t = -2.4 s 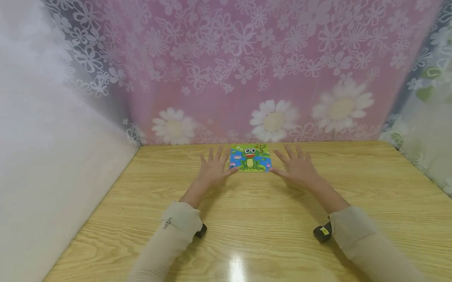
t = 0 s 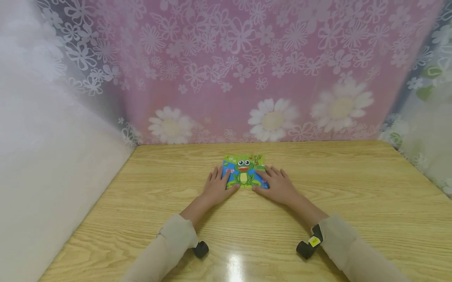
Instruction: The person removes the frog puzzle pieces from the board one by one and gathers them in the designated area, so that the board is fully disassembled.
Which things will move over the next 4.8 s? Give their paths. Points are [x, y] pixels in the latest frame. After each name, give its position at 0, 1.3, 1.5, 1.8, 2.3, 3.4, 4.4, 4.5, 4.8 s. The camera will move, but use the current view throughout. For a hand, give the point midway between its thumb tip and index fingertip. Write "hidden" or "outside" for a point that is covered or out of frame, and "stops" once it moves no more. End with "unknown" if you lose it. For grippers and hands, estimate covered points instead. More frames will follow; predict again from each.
frog puzzle board: [244, 171] [237, 186] [235, 188] [233, 192] [230, 197] [226, 204] stops
green and blue corner puzzle piece: [231, 161] [222, 173] [220, 176] [218, 178] [215, 183] [210, 189] stops
frog eyes puzzle piece: [244, 163] [236, 175] [235, 178] [233, 181] [230, 186] [227, 192] hidden hidden hidden
fruit tree puzzle piece: [257, 161] [250, 172] [248, 175] [246, 178] [244, 183] [242, 190] stops
left hand: [240, 176] [230, 192] [228, 194] unknown
right hand: [259, 178] [252, 195] [251, 198] [250, 202] [248, 208] [243, 216] [217, 190] stops

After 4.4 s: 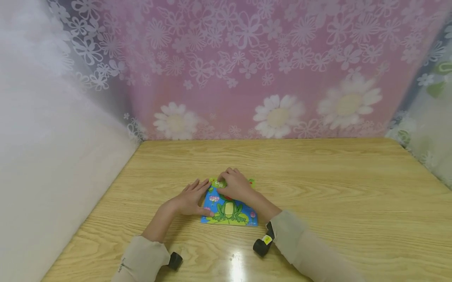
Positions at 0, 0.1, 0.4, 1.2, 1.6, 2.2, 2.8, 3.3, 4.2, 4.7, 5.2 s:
green and blue corner puzzle piece: [217, 186] [217, 186] [217, 186] [217, 186] [217, 186] [217, 186] [217, 185] [223, 183] [251, 185] [266, 184] [267, 185]
right hand: [222, 186] [222, 186] [222, 185] [222, 184] [226, 182] [223, 186] [222, 185] [225, 183] [258, 181] [270, 183] [273, 184]

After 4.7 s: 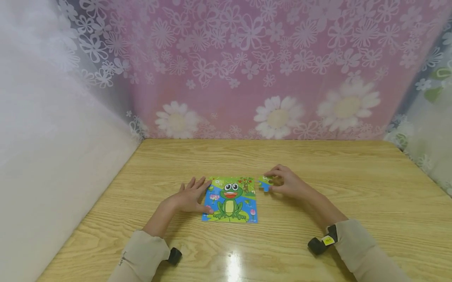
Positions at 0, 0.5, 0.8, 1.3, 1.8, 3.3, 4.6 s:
right hand: [270, 182] [272, 183] [273, 184] [273, 184] [258, 182] [236, 183] [235, 184]

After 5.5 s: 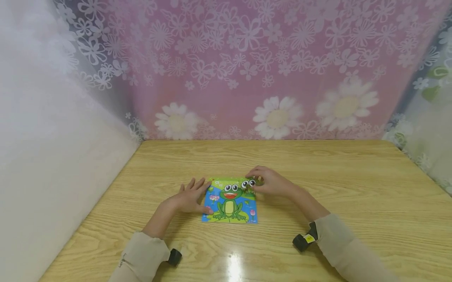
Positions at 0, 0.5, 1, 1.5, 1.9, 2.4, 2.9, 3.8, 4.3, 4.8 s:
frog eyes puzzle piece: [249, 183] [265, 181] [279, 180] [289, 181] [290, 184] stops
right hand: [253, 182] [270, 180] [283, 179] [293, 181] [295, 183] [295, 186] [295, 186] [263, 184] [250, 185] [249, 185]

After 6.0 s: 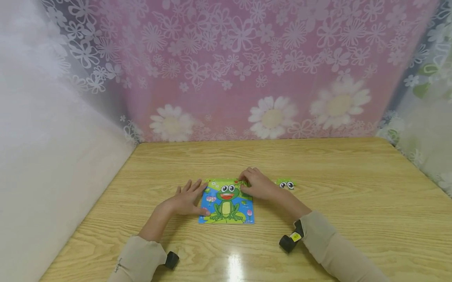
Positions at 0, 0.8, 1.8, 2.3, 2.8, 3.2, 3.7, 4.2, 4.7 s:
fruit tree puzzle piece: [242, 185] [244, 185] [266, 182] [286, 182] [304, 182] [308, 184] stops
right hand: [244, 184] [245, 186] [269, 181] [290, 180] [308, 180] [312, 182] [312, 185] [312, 185] [307, 183]

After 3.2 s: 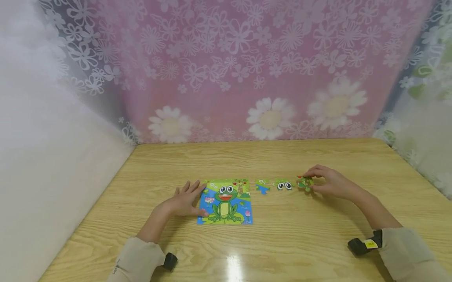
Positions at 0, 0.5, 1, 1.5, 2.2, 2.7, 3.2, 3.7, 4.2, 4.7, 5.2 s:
right hand: [309, 182] [310, 185] [310, 185] [304, 183] [272, 184] [244, 187] [222, 194] [217, 200] stops

